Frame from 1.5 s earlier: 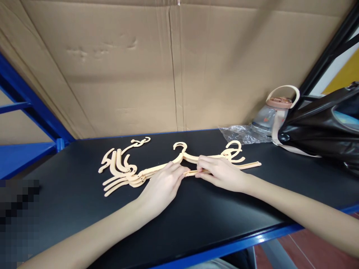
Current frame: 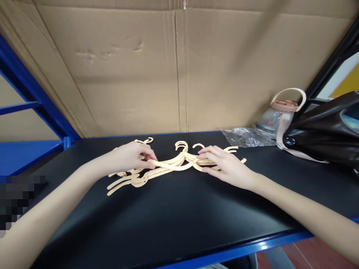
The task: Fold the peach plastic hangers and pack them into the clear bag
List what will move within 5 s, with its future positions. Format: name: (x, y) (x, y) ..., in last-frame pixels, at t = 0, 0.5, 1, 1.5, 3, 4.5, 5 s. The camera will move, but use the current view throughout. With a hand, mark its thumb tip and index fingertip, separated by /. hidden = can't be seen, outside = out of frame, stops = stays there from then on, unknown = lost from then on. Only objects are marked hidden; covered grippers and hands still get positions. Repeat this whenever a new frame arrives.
peach plastic folding hanger: (194, 163) (191, 174) (193, 188) (187, 182) (187, 181) (152, 178) (152, 179)
peach hanger end piece: (112, 158) (112, 158) (112, 158) (107, 161) (209, 173) (224, 155) (215, 161)
left hand: (157, 164)/(156, 165) (157, 155)/(151, 159) (120, 143)/(115, 149) (121, 149)/(106, 155) (226, 156)/(227, 164) (195, 175)/(197, 177) (193, 175)/(195, 176)
right hand: (204, 169)/(198, 161) (205, 169)/(203, 161) (208, 192)/(211, 184) (203, 191)/(209, 190) (214, 170)/(211, 170) (215, 156)/(204, 144) (210, 165)/(210, 169)

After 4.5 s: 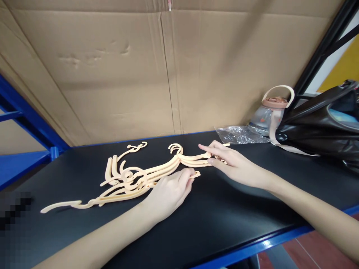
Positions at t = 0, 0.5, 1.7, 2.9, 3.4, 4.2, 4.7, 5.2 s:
peach plastic folding hanger: (143, 187) (143, 188) (143, 189) (149, 184) (148, 185) (151, 180) (144, 183) (145, 184)
peach hanger end piece: (216, 158) (208, 164) (199, 170) (204, 176) (203, 174) (204, 174) (202, 168) (203, 167)
right hand: (209, 159)/(197, 147) (204, 168)/(205, 172) (201, 174)/(191, 171) (202, 179)/(197, 182) (202, 175)/(196, 180) (200, 180)/(200, 182) (203, 176)/(202, 168) (208, 166)/(210, 169)

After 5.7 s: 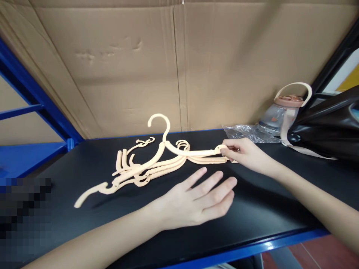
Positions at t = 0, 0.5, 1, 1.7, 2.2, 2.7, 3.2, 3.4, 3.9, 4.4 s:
peach plastic folding hanger: (164, 144) (186, 134) (183, 141) (182, 139) (195, 139) (196, 148) (166, 147) (165, 149) (155, 165) (158, 165)
peach hanger end piece: (223, 148) (234, 140) (229, 145) (227, 145) (240, 157) (259, 176) (233, 163) (229, 165) (215, 178) (210, 180)
left hand: (214, 200)/(229, 194) (182, 160)/(174, 131) (167, 154)/(160, 164) (168, 153)/(159, 163) (173, 158)/(175, 156) (170, 165)/(181, 155) (145, 166)/(148, 173) (171, 164)/(166, 168) (201, 178)/(203, 182) (197, 183)/(200, 189)
right hand: (220, 150)/(230, 158) (232, 140)/(237, 146) (225, 145)/(225, 147) (226, 139)/(222, 144) (227, 154)/(227, 155) (230, 170)/(234, 173) (225, 160)/(226, 172) (222, 160)/(222, 173) (218, 180)/(227, 187) (212, 181)/(220, 193)

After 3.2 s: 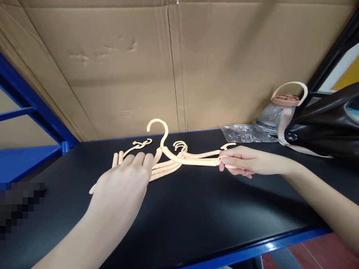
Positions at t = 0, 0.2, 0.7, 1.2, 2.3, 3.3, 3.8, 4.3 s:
peach plastic folding hanger: (162, 149) (160, 151) (151, 168) (154, 168) (149, 183) (150, 182) (146, 184) (147, 184)
peach hanger end piece: (230, 164) (226, 167) (211, 180) (207, 182) (209, 166) (203, 173) (201, 175) (200, 177)
left hand: (140, 169)/(143, 176) (166, 167)/(161, 171) (197, 181)/(200, 185) (194, 185)/(197, 191) (196, 180)/(195, 182) (195, 177)/(194, 179) (192, 180)/(193, 183) (193, 181)/(192, 185)
right hand: (222, 161)/(223, 174) (218, 162)/(219, 174) (214, 183)/(224, 189) (209, 184)/(217, 195) (210, 171)/(214, 179) (206, 175)/(209, 179) (212, 180)/(209, 183) (213, 177)/(205, 177)

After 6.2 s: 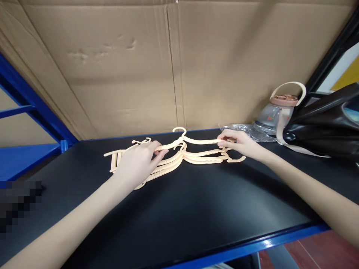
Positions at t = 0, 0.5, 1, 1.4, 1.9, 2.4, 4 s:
peach plastic folding hanger: (182, 139) (185, 146) (184, 146) (184, 148) (185, 150) stops
peach hanger end piece: (229, 140) (229, 145) (229, 148) hidden hidden hidden hidden
bunch of peach hanger arm pieces: (116, 161) (116, 161) (116, 161) (116, 161) (116, 161) (116, 161) (122, 156)
left hand: (165, 150)/(160, 154) (167, 158)/(163, 166) (161, 160)/(161, 168) (158, 166)/(161, 169) (166, 170)/(163, 171) (167, 169)/(166, 170) (139, 151)/(120, 152)
right hand: (218, 143)/(219, 145) (218, 149)/(219, 151) (219, 155)/(218, 155) (219, 157)/(217, 155) (215, 165)/(217, 160) (209, 164)/(214, 164) (206, 164)/(212, 164)

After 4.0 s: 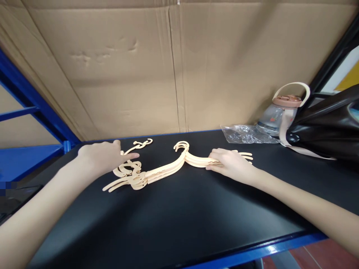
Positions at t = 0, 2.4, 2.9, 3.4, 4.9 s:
peach plastic folding hanger: (185, 154) (185, 154) (187, 151) (180, 140) (176, 139)
stack of peach plastic hangers: (185, 158) (185, 158) (187, 154) (179, 143) (175, 142)
bunch of peach hanger arm pieces: (125, 158) hidden (133, 142) (126, 123) (165, 187)
peach hanger hook piece: (141, 144) (141, 144) (143, 142) (132, 126) (180, 166)
right hand: (208, 166)/(214, 166) (209, 162)/(215, 163) (209, 163)/(215, 163) (198, 150)/(202, 150) (187, 166)/(180, 167)

